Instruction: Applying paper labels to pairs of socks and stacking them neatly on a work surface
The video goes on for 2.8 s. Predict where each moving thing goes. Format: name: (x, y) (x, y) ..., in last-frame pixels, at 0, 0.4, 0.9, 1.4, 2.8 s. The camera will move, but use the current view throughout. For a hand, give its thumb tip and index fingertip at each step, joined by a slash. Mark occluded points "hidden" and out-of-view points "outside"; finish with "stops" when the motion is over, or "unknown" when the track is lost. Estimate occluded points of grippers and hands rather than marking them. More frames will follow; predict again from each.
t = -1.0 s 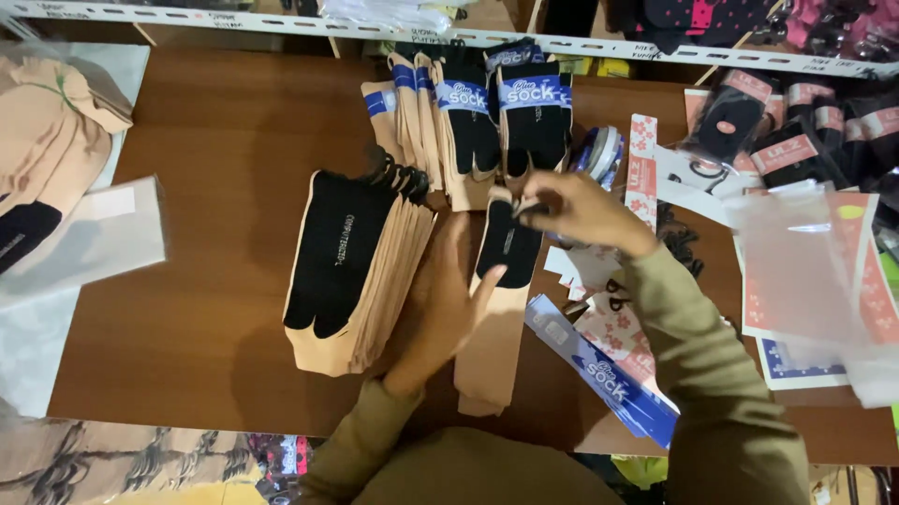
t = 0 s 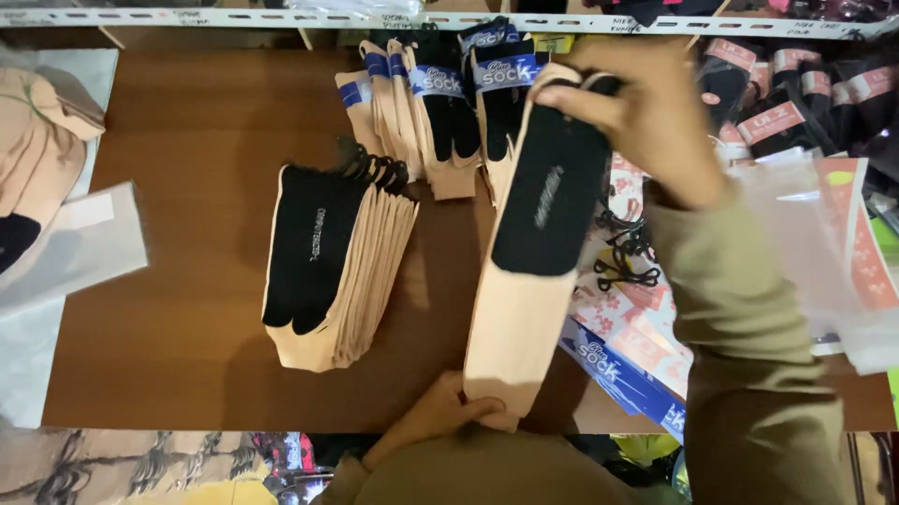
beige and black sock pair: (541, 245) (495, 265) (487, 319) (490, 339) (451, 341)
small black plastic sock hook: (601, 84) (523, 157) (613, 200) (699, 241) hidden
left hand: (496, 400)/(492, 399) (487, 324)/(500, 341) (496, 267)/(491, 263) (496, 292)/(495, 291) (368, 325)/(327, 268)
right hand: (533, 112)/(536, 102) (491, 165)/(504, 158) (554, 326)/(544, 309) (664, 242)/(670, 246) (316, 214)/(338, 166)

